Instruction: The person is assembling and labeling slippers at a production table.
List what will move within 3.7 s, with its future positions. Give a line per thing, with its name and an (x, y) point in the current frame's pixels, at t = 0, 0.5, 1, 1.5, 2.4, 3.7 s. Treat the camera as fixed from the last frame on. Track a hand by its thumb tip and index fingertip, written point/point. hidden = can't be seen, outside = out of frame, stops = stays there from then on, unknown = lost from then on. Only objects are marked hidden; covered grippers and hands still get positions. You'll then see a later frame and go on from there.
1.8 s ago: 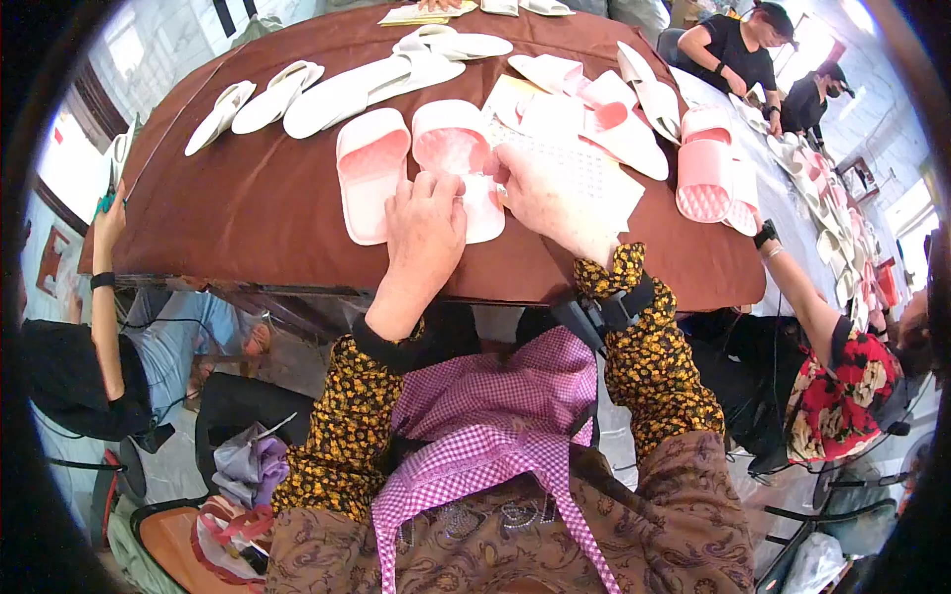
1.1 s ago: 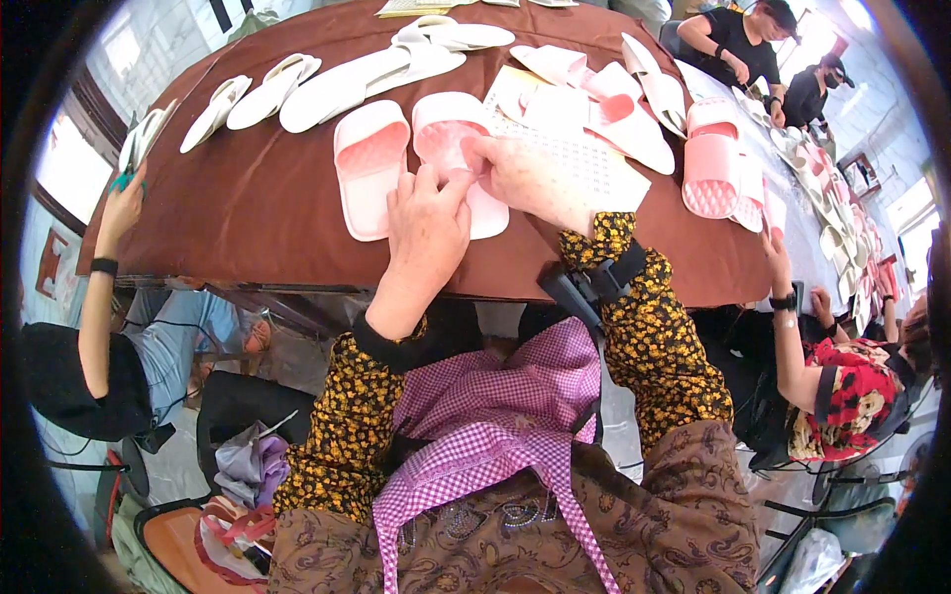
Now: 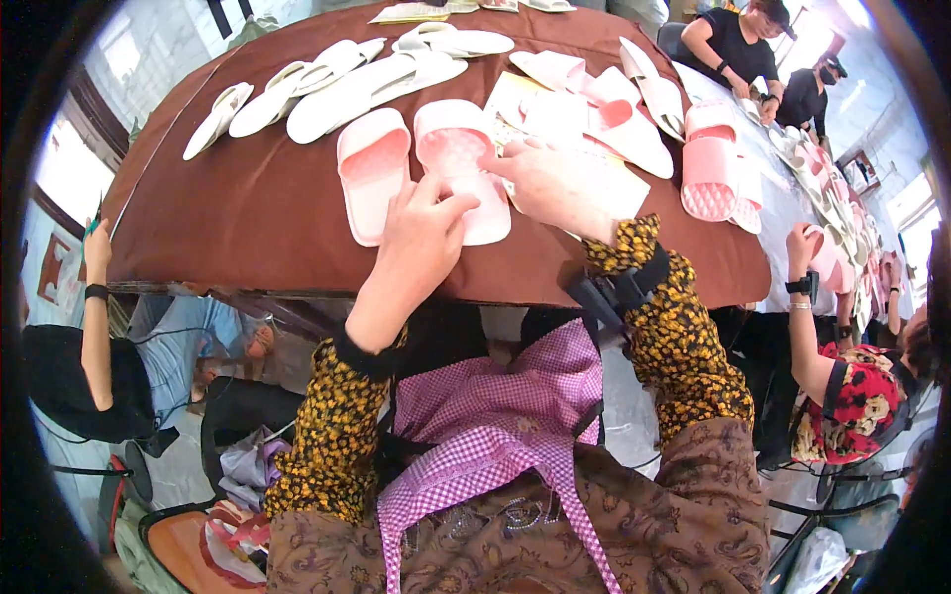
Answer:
pink slipper: (373, 175) (373, 175) (373, 175) (380, 174) (373, 185) (335, 226)
pink slipper: (461, 169) (461, 169) (461, 169) (461, 169) (461, 169) (435, 174)
small size sticker: hidden hidden hidden (479, 190) (479, 190) (417, 204)
left hand: (449, 212)/(467, 195) (409, 195)/(416, 178) (440, 212)/(443, 197) (377, 183)/(382, 166) (336, 172)/(330, 149) (353, 277)/(362, 269)
right hand: (516, 183)/(491, 165) (504, 191)/(483, 169) (526, 204)/(502, 190) (522, 196)/(488, 177) (521, 180)/(489, 170) (506, 125)/(505, 139)

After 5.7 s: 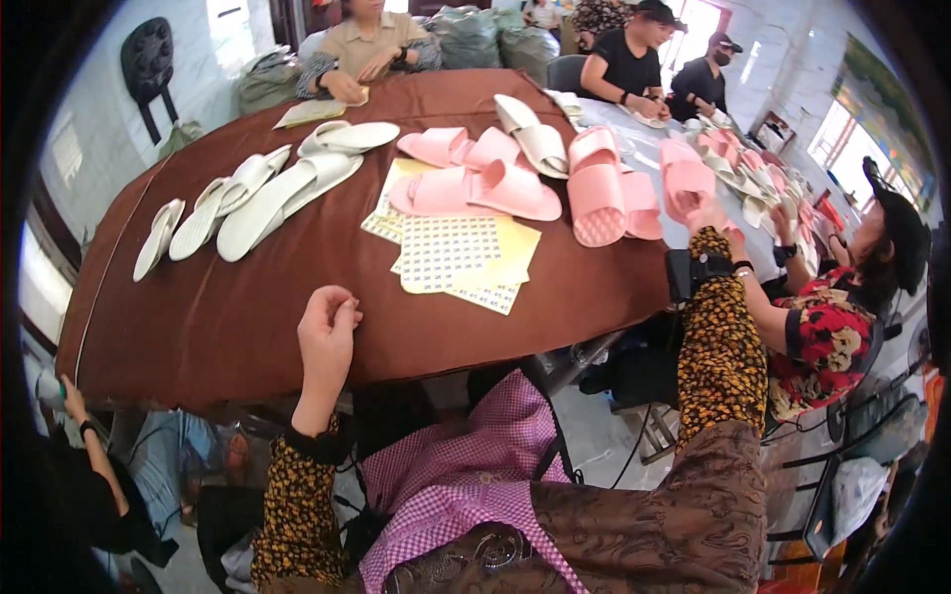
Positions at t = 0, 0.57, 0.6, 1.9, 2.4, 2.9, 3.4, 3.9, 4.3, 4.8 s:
white slipper: (264, 212) (264, 212) (264, 212) (265, 198) (254, 207) (220, 216) (185, 221) (195, 280) (292, 293) (369, 282)
white slipper: (318, 180) (318, 180) (318, 180) (325, 172) (311, 175) (300, 195) (283, 225) (356, 239) (404, 164) (319, 229)
left hand: (347, 303)/(348, 299) (267, 254)/(258, 236) (267, 252)/(256, 234) (244, 248)/(255, 236) (244, 259)/(248, 249) (207, 268)/(215, 258) (210, 270)/(203, 247) (169, 243)/(169, 219) (276, 234)/(280, 221) (290, 266)/(273, 224)
right hand: (678, 200)/(687, 189) (687, 216)/(697, 207) (692, 207)/(698, 201) (336, 177)/(346, 183) (317, 176)/(334, 176) (309, 194)/(332, 195) (320, 201)/(333, 206) (369, 176)/(394, 178) (422, 102)/(444, 106) (336, 155)/(353, 161)

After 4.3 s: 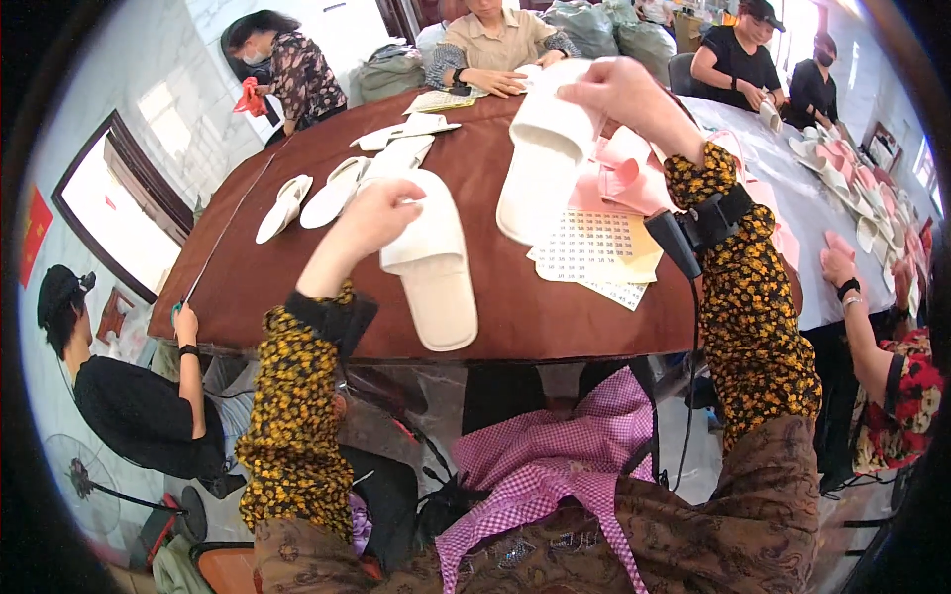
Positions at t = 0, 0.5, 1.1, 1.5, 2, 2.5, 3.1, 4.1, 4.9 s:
white slipper: (431, 260) (510, 256) stops
white slipper: (547, 151) (461, 205) (428, 279) stops
left hand: (414, 207)/(418, 196) (429, 237)/(412, 197) (418, 302)/(411, 279) (433, 305)/(426, 278) (524, 303)/(526, 274) (544, 296)/(557, 275) stops
right hand: (560, 95)/(579, 100) (478, 138)/(493, 146) (508, 240)/(492, 224) (536, 206)/(527, 194) (607, 254)/(595, 252) (596, 271)/(587, 267) stops

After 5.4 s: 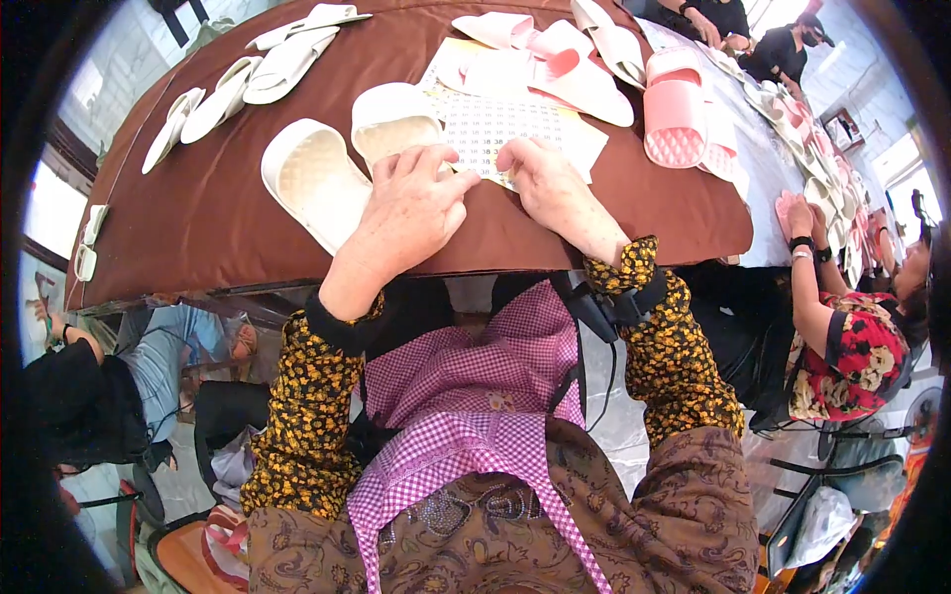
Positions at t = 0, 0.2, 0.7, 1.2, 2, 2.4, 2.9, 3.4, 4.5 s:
white slipper: (400, 144) (400, 144) (396, 158) (393, 161) (393, 161) (393, 161) (393, 161) (393, 161) (426, 131)
white slipper: (318, 189) (318, 189) (318, 189) (318, 189) (318, 189) (318, 189) (318, 189) (318, 189) (302, 214)
small size sticker: (502, 174) (511, 163) (437, 176) (423, 183) (420, 182) (419, 190) hidden hidden (426, 191)
left hand: (449, 201)/(469, 178) (447, 198)/(464, 169) (429, 221)/(401, 184) (418, 233)/(404, 196) (418, 232)/(411, 193) (419, 234)/(412, 194) (415, 232)/(410, 195) (411, 232)/(400, 207) (260, 228)/(238, 207)
right hand: (521, 166)/(507, 162) (522, 165)/(511, 155) (460, 158)/(445, 158) (432, 165)/(425, 171) (431, 169)/(418, 168) (456, 207)/(436, 190) (445, 199)/(423, 173) (453, 198)/(430, 185) (450, 66)/(473, 70)

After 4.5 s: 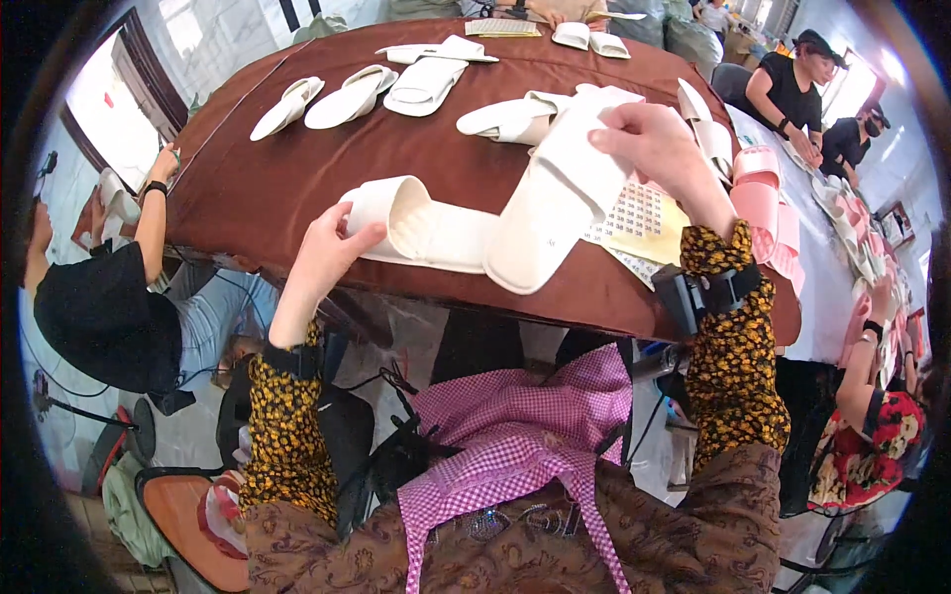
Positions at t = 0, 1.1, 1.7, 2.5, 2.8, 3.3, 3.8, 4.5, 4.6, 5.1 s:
white slipper: (562, 190) (482, 231) (765, 115) (759, 149) stops
white slipper: (419, 230) (430, 245) (752, 119) (760, 167) stops
white slipper: (508, 120) (508, 120) (508, 120) (504, 133) (492, 169) (457, 175) (413, 230) (460, 228) stops
white slipper: (553, 108) (553, 108) (553, 108) (553, 108) (553, 108) (554, 122) (550, 137) (553, 194) stops
left hand: (379, 230)/(355, 204) (392, 263)/(387, 233) (489, 165)/(490, 128) (437, 137)/(438, 132) (407, 176)/(412, 171) (367, 183)/(378, 182) (337, 160)/(353, 166) (438, 156)/(434, 133) (489, 196)/(493, 168) (594, 280)/(598, 244)
right hand: (591, 138)/(606, 146) (509, 219)/(509, 228) (792, 156)/(785, 151) (683, 151)/(669, 142) (589, 144)/(583, 155) (545, 163)/(553, 159) (573, 159)/(571, 147) (632, 186)/(616, 185) (631, 204)/(616, 205) (637, 224)/(623, 222)

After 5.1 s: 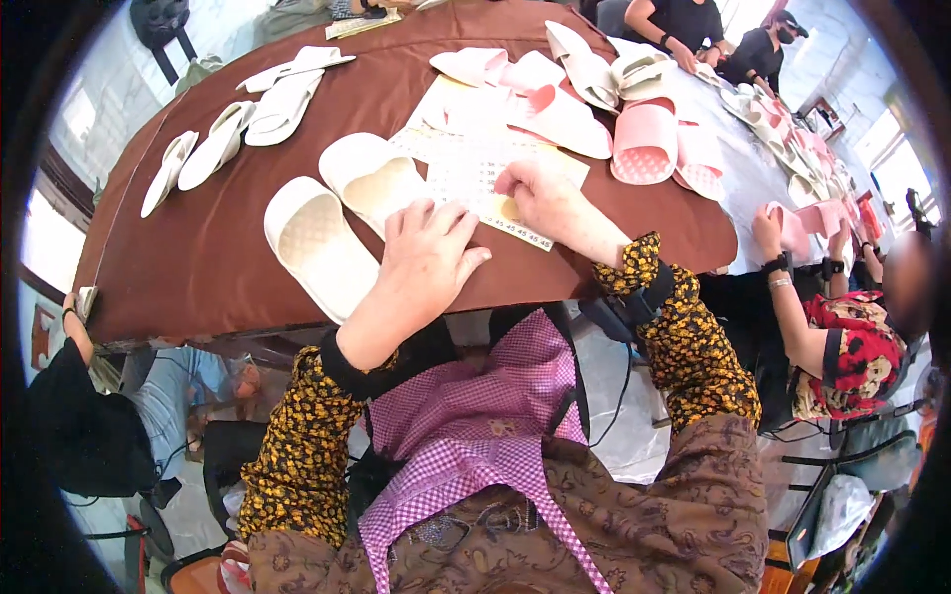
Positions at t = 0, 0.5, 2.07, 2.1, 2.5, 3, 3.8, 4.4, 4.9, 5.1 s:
small size sticker: hidden hidden hidden hidden (515, 194) (520, 183) (433, 212) stops
left hand: (481, 258)/(476, 219) (496, 254)/(490, 218) (499, 255)/(488, 223) (499, 255)/(487, 223) (495, 254)/(488, 220) (492, 255)/(484, 219) (420, 255)/(418, 232) (415, 248)/(426, 218) (417, 249)/(430, 224) (415, 258)/(429, 232)
right hand: (518, 184)/(503, 186) (528, 191)/(519, 183) (529, 195)/(519, 185) (529, 195)/(519, 184) (530, 196)/(520, 187) (535, 177)/(521, 172) (437, 202)/(434, 203) (451, 210)/(435, 205) (459, 224)/(442, 207) (459, 218)/(442, 204)

